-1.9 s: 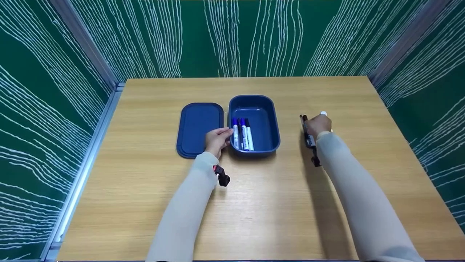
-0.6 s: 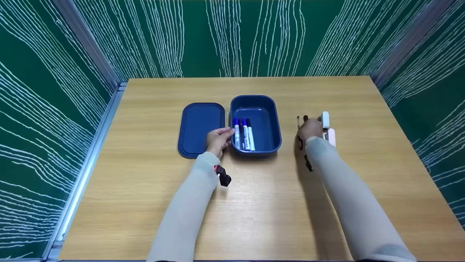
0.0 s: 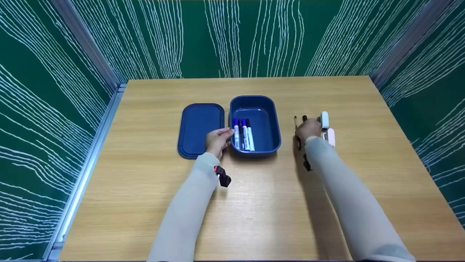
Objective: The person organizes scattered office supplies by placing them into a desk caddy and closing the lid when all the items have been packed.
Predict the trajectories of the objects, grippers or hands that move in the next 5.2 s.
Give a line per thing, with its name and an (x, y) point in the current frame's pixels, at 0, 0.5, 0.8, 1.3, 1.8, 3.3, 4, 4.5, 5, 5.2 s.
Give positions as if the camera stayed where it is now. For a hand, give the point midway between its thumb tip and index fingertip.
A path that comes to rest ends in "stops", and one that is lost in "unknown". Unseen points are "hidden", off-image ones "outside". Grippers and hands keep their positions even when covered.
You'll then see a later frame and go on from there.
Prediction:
thin dark ballpoint pen: (297, 131) (291, 126) (287, 123) (276, 121) (262, 121) (253, 134) stops

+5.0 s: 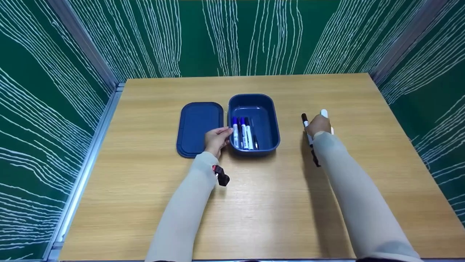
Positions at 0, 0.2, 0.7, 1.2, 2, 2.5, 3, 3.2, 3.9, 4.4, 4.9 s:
white marker with black cap: (307, 130) (307, 130) (307, 130) (307, 130) (294, 127) (289, 124) (278, 120) (274, 120) (260, 124) (257, 130) (256, 133)
right hand: (318, 127) (318, 127) (316, 128) (316, 128) (304, 125) (298, 121) (288, 117) (284, 116) (271, 122) (271, 129) (267, 132)

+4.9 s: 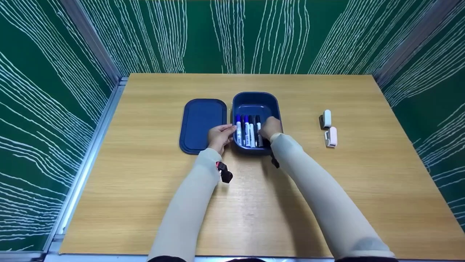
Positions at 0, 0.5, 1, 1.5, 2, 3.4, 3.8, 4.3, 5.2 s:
pink mini stapler: (331, 137) (331, 137) (331, 137) (331, 137) (332, 137) (326, 140) (319, 138) (309, 135) (289, 128)
right hand: (271, 130) (269, 131) (270, 120) (321, 109) (344, 125) (334, 132) (328, 132) (317, 128) (298, 120)

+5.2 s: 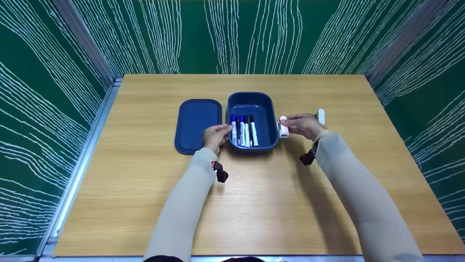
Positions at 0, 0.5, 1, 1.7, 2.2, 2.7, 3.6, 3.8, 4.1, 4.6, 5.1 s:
pink mini stapler: (283, 127) (275, 126) (267, 127) (261, 136) stops
right hand: (291, 119) (284, 118) (276, 120) (273, 130) (280, 119) (333, 103) (329, 115) (329, 115) (329, 116) (329, 116) (323, 114)

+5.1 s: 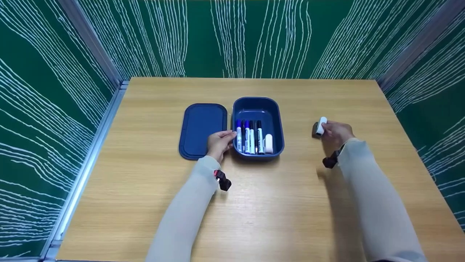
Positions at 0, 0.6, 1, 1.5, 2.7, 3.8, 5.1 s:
pale blue mini stapler: (320, 127) (304, 117) (292, 113) (278, 114) (265, 124) (266, 122) (269, 123)
left hand: (245, 131) (245, 131) (245, 131) (244, 131) (244, 131) (245, 131) (227, 130)
right hand: (332, 122) (316, 112) (305, 108) (290, 108) (274, 118) (279, 119) (289, 125)

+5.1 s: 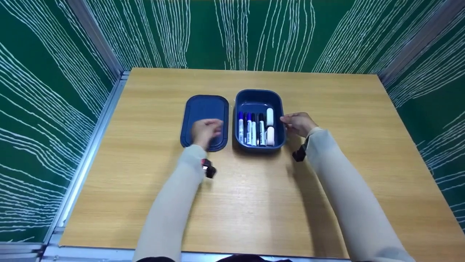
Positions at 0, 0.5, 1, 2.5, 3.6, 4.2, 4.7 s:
dark blue plastic lid: (205, 122) (205, 122) (205, 122) (200, 122) (197, 119) (196, 116) (199, 110)
left hand: (229, 121) (190, 136) (191, 138) (181, 140) (211, 146) (209, 146) (193, 139)

